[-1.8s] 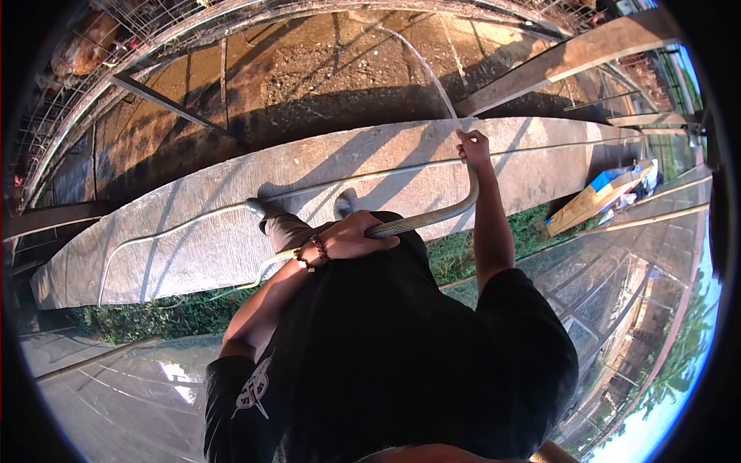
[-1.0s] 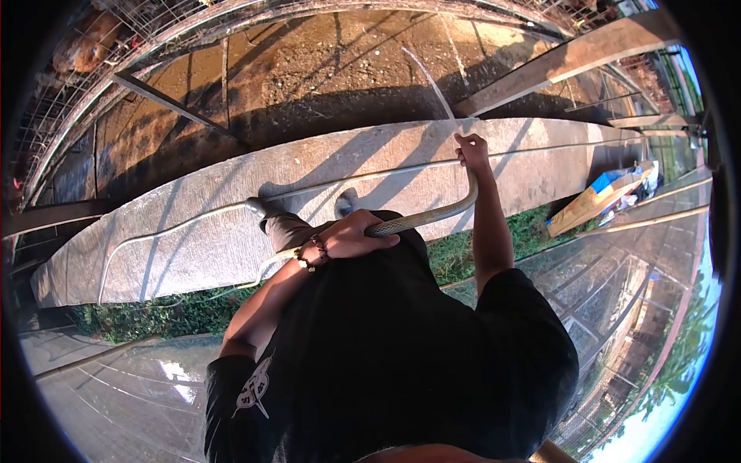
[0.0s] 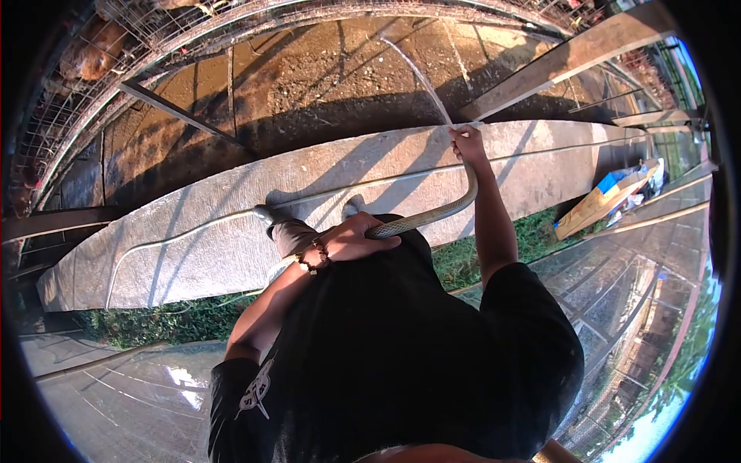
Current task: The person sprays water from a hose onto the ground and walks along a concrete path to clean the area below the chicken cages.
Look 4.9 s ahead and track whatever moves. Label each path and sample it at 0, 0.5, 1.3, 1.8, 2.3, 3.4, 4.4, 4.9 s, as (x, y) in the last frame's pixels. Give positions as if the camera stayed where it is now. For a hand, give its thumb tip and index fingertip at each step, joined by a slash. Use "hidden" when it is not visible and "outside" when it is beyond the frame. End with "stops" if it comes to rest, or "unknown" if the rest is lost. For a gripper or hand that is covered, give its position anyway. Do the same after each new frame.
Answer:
right hand: (448, 128)/(456, 136) (440, 123)/(450, 131) (454, 144)/(461, 153) (449, 142)/(455, 150) (443, 138)/(450, 146) (443, 139)/(450, 147) (456, 181)/(461, 188) (458, 170)/(462, 177)

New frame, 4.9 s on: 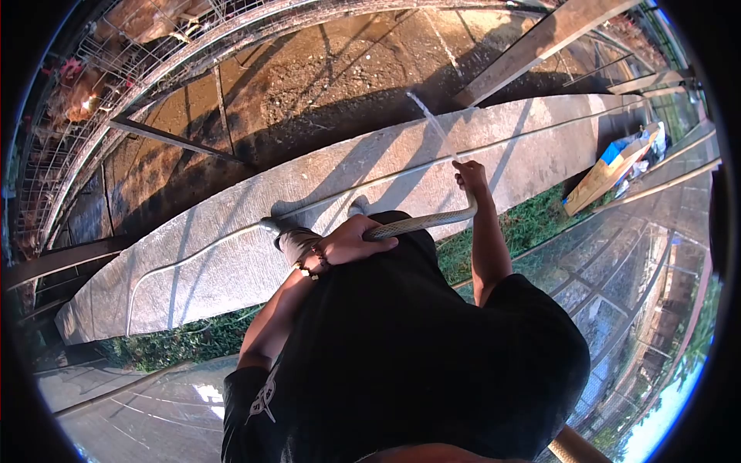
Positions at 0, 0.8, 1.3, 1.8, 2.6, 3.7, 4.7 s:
left hand: (397, 243)/(387, 244) (396, 242)/(388, 242) (397, 241)/(384, 243) (396, 240)/(385, 242) (397, 238)/(386, 242) (397, 239)/(388, 239) (410, 224)/(397, 223)
right hand: (453, 163)/(459, 169) (453, 150)/(460, 156) (452, 138)/(460, 145) (451, 147)/(458, 154) (450, 155)/(456, 163) (449, 134)/(456, 141) (475, 149)/(473, 158)

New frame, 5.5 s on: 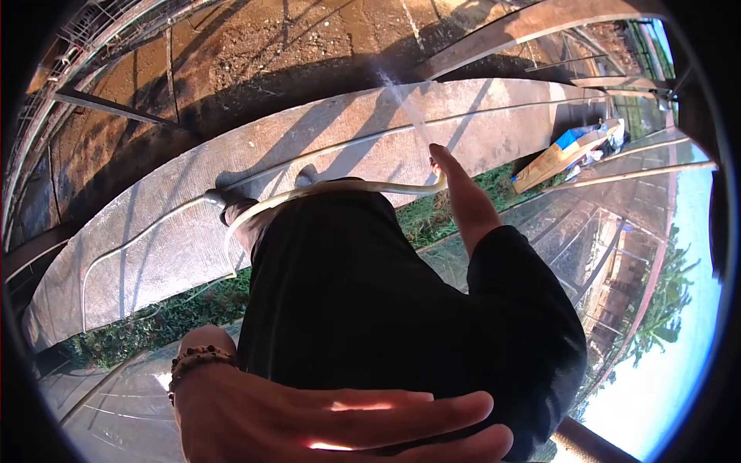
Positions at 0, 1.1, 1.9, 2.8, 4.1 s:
pale garden hose: (365, 185) (339, 187) (335, 189) (331, 188) (328, 191)
left hand: outside (244, 404)/(263, 385) (227, 235)/(234, 239) (236, 239)/(237, 249) (238, 220)/(231, 214)
right hand: (431, 148)/(432, 156) (423, 148)/(424, 157) (421, 147)/(420, 160) (417, 143)/(418, 159) (408, 139)/(409, 155)

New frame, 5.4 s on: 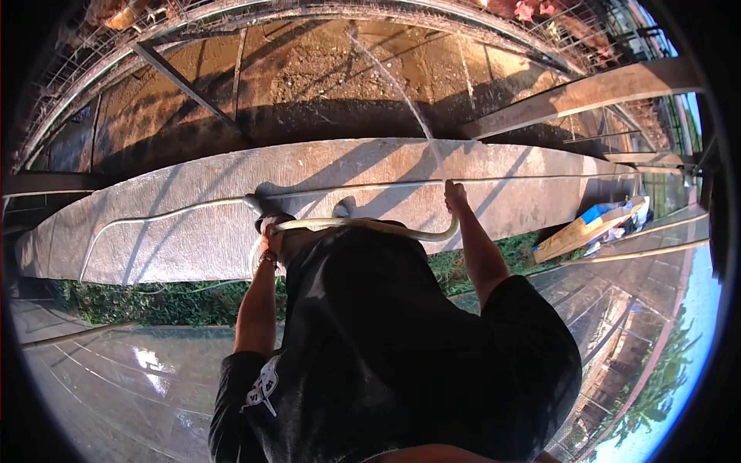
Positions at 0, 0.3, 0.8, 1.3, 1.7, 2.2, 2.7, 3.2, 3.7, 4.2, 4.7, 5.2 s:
right hand: (447, 180)/(448, 194) (455, 194)/(452, 207) (453, 199)/(450, 211) (452, 194)/(450, 207) (451, 191)/(448, 204) (449, 185)/(447, 200) (446, 181)/(447, 195) (444, 177)/(444, 191) (451, 183)/(448, 196) (452, 198)/(449, 209) (451, 195)/(448, 205) (450, 190)/(448, 201)

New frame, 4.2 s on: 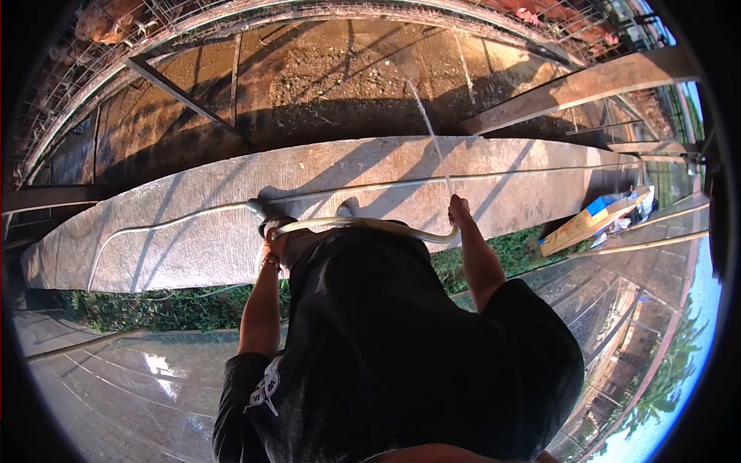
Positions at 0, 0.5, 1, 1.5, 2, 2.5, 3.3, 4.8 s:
right hand: (454, 198)/(450, 208) (452, 195)/(449, 205) (451, 189)/(449, 201) (448, 186)/(447, 198) (445, 180)/(444, 195) (442, 176)/(442, 190) (449, 182)/(447, 192) (450, 188)/(449, 200)

